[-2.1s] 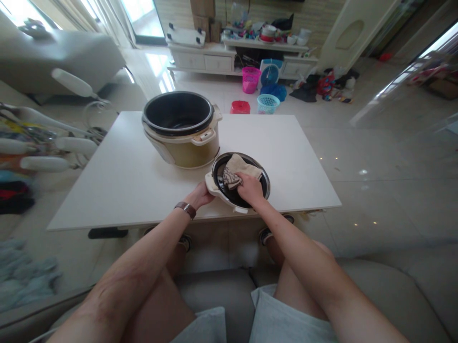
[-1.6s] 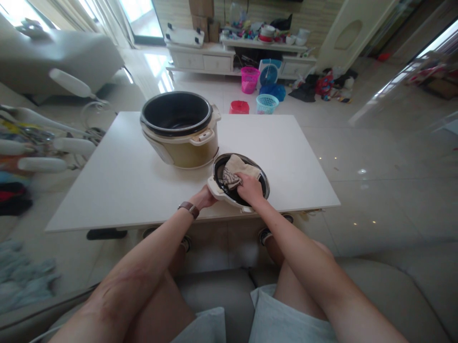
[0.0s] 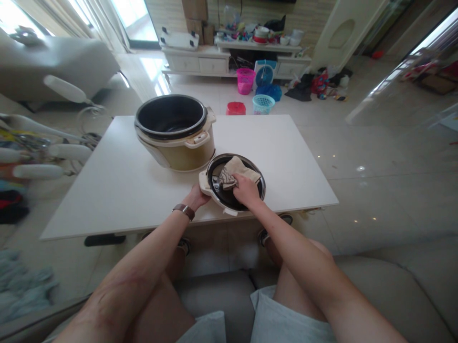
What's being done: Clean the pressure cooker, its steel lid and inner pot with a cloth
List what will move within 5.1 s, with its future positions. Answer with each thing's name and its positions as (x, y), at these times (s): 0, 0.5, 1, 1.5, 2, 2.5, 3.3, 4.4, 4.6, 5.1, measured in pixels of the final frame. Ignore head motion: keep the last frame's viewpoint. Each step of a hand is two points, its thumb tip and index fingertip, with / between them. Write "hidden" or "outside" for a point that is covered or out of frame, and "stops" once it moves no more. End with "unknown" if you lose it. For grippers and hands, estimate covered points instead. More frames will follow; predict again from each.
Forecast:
round steel pressure cooker lid: hidden hidden (235, 181) (233, 184) (231, 184) (230, 184) (231, 185) (237, 181) (243, 175) (269, 149)
beige patterned cloth: (237, 172) (237, 172) (237, 172) (235, 174) (234, 175) (233, 174) (232, 175) (299, 170) (311, 169) (321, 165)

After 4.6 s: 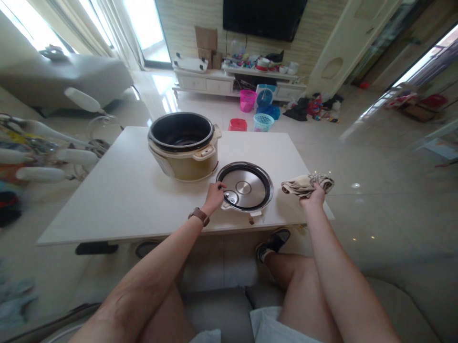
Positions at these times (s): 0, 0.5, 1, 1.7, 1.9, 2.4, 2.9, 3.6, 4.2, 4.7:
round steel pressure cooker lid: (245, 188) (265, 165) (275, 154) stops
beige patterned cloth: (308, 185) (317, 181) (291, 172) (275, 174) (275, 172) (278, 174) (281, 177) (290, 177) (279, 170) (234, 188)
copper-brown inner pot with black lining: (182, 133) (182, 133) (182, 133) (182, 133) (181, 132) (183, 126) (219, 128) (244, 192) (237, 189) hidden
left hand: (221, 190)/(226, 188) (253, 178)/(254, 173) (260, 166)/(260, 161) (197, 149)/(190, 154) (192, 145)/(189, 150) (177, 119)/(176, 126) (202, 100)/(193, 113) (243, 203)/(238, 210) (230, 212)/(228, 215) (203, 175)/(225, 181)
right hand: (311, 183)/(311, 178) (322, 180)/(328, 178) (296, 168)/(300, 166) (280, 169)/(281, 167) (279, 168)/(280, 165) (282, 168)/(282, 167) (286, 172)/(287, 171) (298, 173)/(300, 171) (288, 168)/(282, 161) (247, 176)/(245, 171)

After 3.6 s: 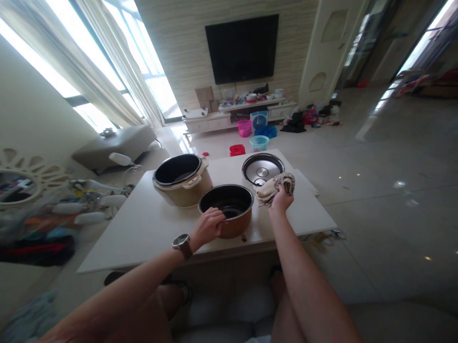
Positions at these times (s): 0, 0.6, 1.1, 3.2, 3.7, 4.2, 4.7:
beige patterned cloth: (275, 189) (258, 185) (215, 207) hidden (224, 208) (225, 210) (231, 210)
copper-brown inner pot with black lining: (226, 210) (224, 208) hidden (215, 201) (221, 201) (218, 201) (228, 201)
left hand: (226, 219)/(222, 227) (219, 230)/(218, 234) (188, 199)/(210, 202) unknown
right hand: (279, 184)/(284, 182) (263, 181)/(259, 176) (222, 194)/(223, 191) (235, 196)/(232, 184) (241, 198)/(237, 184) (237, 196)/(231, 181) (248, 195)/(246, 183)

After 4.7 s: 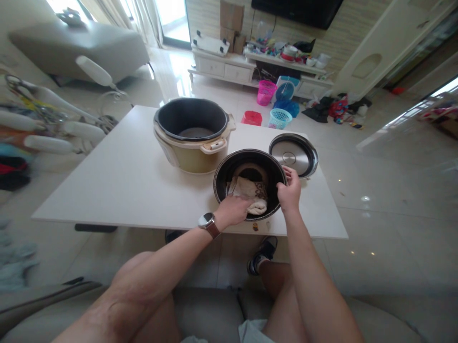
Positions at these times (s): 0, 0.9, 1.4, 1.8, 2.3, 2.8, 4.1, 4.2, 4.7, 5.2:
left hand: (246, 209)/(253, 206) (250, 210)/(257, 207) (251, 204)/(254, 197) (242, 199)/(247, 197) (241, 203)/(246, 201) (248, 204)/(255, 201) (250, 205)/(260, 199) (249, 205)/(258, 201) (246, 202)/(251, 202) (253, 203)/(261, 200)

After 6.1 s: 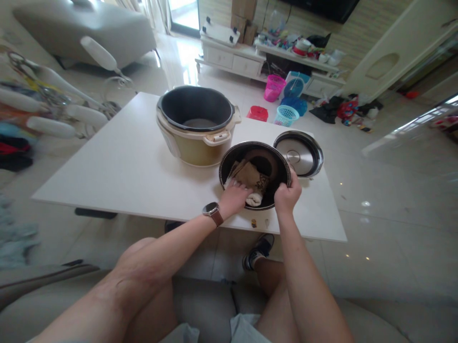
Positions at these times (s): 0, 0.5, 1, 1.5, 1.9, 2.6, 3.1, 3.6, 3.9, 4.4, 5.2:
beige patterned cloth: (248, 179) (253, 183) (247, 180) (246, 181) (257, 185) (249, 181) (249, 182) (256, 182) stops
left hand: (244, 197)/(250, 194) (248, 196)/(257, 195) (241, 191)/(245, 194) (242, 197)/(249, 194) (249, 200)/(262, 196) (241, 193)/(244, 197) (242, 196)/(246, 197) (248, 198)/(259, 195) (247, 194)/(253, 197) stops
right hand: (282, 185)/(284, 164) (281, 187)/(285, 171) (284, 183)/(286, 174) (280, 184)/(279, 166) (282, 185)/(282, 170) (288, 183)/(290, 177) (284, 185)/(283, 168) (282, 188)/(284, 172) (287, 184)/(291, 175) (286, 185)/(285, 167) (282, 186)/(281, 170)

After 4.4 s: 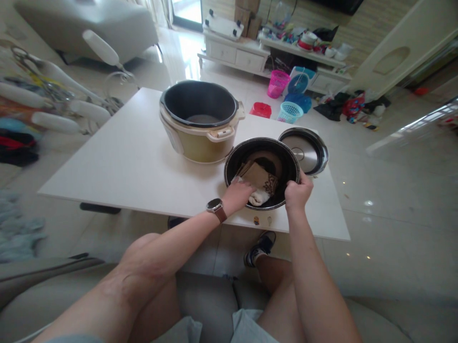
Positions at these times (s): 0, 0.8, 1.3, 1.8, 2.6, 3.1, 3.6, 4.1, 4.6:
right hand: (289, 182)/(289, 164) (286, 183)/(285, 168) (282, 186)/(286, 168) (285, 179)/(292, 165) (285, 181)/(288, 159) (283, 182)/(284, 163) (284, 184)/(287, 168) (291, 180)/(294, 175) (288, 182)/(289, 161)

